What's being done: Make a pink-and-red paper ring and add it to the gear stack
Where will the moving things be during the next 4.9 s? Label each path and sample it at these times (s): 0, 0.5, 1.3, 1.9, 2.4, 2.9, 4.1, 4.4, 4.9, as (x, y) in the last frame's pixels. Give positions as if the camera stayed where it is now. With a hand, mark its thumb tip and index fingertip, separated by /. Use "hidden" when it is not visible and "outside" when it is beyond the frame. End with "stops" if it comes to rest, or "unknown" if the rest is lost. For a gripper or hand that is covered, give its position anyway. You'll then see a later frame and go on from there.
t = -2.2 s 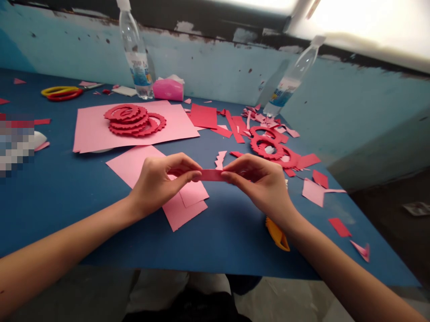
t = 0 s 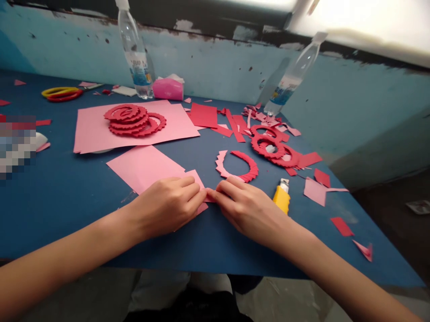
pink paper strip: (209, 197) (208, 196) (208, 195) (210, 195) (212, 198) (214, 196) (217, 196) stops
left hand: (206, 200)/(195, 200) (203, 197)/(197, 193) (183, 189)/(188, 191) (192, 195)/(188, 193) (205, 199)/(199, 193) (211, 192)/(206, 188) (220, 190)/(222, 194) (222, 192)/(225, 193) (220, 195)/(224, 192)
right hand: (219, 200)/(211, 196) (220, 197)/(213, 198) (228, 198)/(224, 203) (230, 194)/(224, 197) (225, 196)/(222, 195) (224, 198)/(226, 201) (222, 194)/(226, 202) (223, 191)/(227, 199) (222, 191)/(225, 198)

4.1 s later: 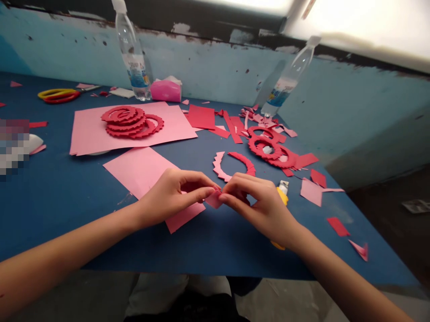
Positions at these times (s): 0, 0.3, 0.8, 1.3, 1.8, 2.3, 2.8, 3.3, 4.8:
pink paper strip: (214, 198) (217, 196) (215, 196) (215, 192) (216, 193) (215, 189) (214, 190) (218, 191) (219, 188)
left hand: (216, 191)/(219, 195) (219, 194)/(222, 195) (217, 196)/(221, 193) (218, 193)/(218, 190) (219, 193)/(219, 190) (216, 189)/(218, 188) (213, 190)/(216, 187) (213, 192)/(221, 190) (215, 183)/(215, 184)
right hand: (219, 195)/(223, 203) (220, 193)/(224, 201) (219, 192)/(222, 200) (220, 189)/(221, 192) (220, 190)/(222, 193) (221, 190)/(223, 188) (223, 194)/(220, 191) (221, 195)/(224, 189) (226, 187)/(229, 191)

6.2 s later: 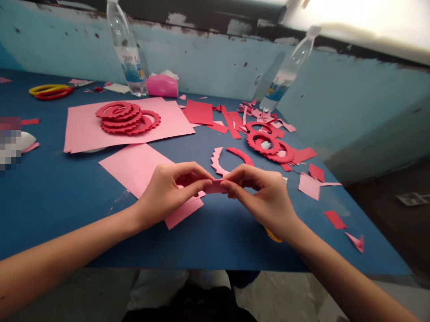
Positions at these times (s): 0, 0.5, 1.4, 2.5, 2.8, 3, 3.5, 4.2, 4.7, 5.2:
pink paper strip: (216, 187) (216, 184) (216, 183) (216, 188) (211, 183) (211, 183) (212, 185) (205, 184) stops
left hand: (212, 183)/(214, 183) (213, 181)/(213, 181) (215, 184)/(214, 182) (207, 188)/(218, 176) (210, 187)/(214, 180) (214, 186)/(213, 183) (217, 182)/(208, 186) (214, 175)/(206, 183) stops
right hand: (221, 181)/(223, 186) (219, 184)/(224, 187) (222, 179)/(228, 177) (228, 197)/(229, 198) (231, 187)/(232, 189) (231, 185)/(231, 188) (219, 184)/(222, 185) (219, 186)/(213, 182) stops

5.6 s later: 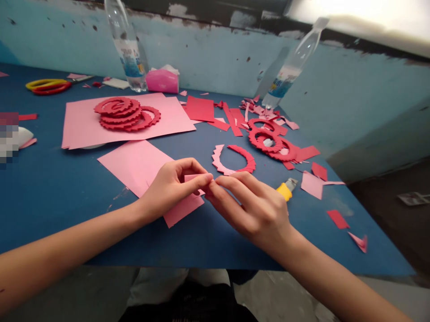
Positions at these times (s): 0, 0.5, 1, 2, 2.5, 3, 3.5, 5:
left hand: (216, 178)/(207, 182) (215, 176)/(210, 182) (218, 179)/(213, 184) (218, 185)/(213, 185) (219, 187)/(213, 183) (218, 186)/(213, 183) (219, 186)/(211, 183) (218, 179)/(213, 185)
right hand: (214, 191)/(211, 186) (219, 182)/(221, 188) (219, 186)/(220, 192) (218, 185)/(222, 196) (219, 183)/(222, 193) stops

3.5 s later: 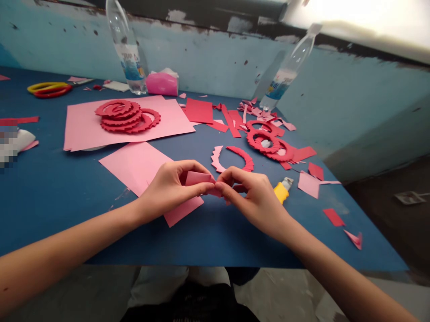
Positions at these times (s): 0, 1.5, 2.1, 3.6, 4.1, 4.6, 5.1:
pink paper strip: (208, 183) (210, 186) (215, 184) (212, 187) (211, 187) (216, 190) (217, 191)
left hand: (217, 186)/(210, 183) (216, 178)/(212, 185) (213, 174)/(209, 179) (219, 197)/(212, 184) (223, 198)/(211, 181) (219, 189)/(212, 186) (220, 190)/(212, 186)

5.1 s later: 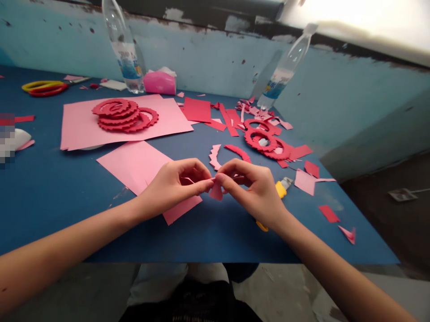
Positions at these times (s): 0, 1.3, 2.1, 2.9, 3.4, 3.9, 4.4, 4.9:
pink paper strip: (215, 189) (215, 190) (214, 190) (213, 191) (215, 187) (215, 182) (209, 178) (207, 177)
left hand: (218, 187)/(210, 183) (216, 189)/(211, 184) (214, 188)/(213, 184) (215, 183)/(211, 186) (213, 179)/(211, 181) (208, 172)/(209, 173) (218, 184)/(215, 173) (212, 177)/(210, 169)
right hand: (217, 174)/(218, 181) (218, 176)/(217, 183) (217, 177)/(217, 184) (216, 181)/(217, 187) (218, 176)/(220, 182) (221, 172)/(222, 179) (216, 177)/(213, 181) (213, 184)/(208, 182)

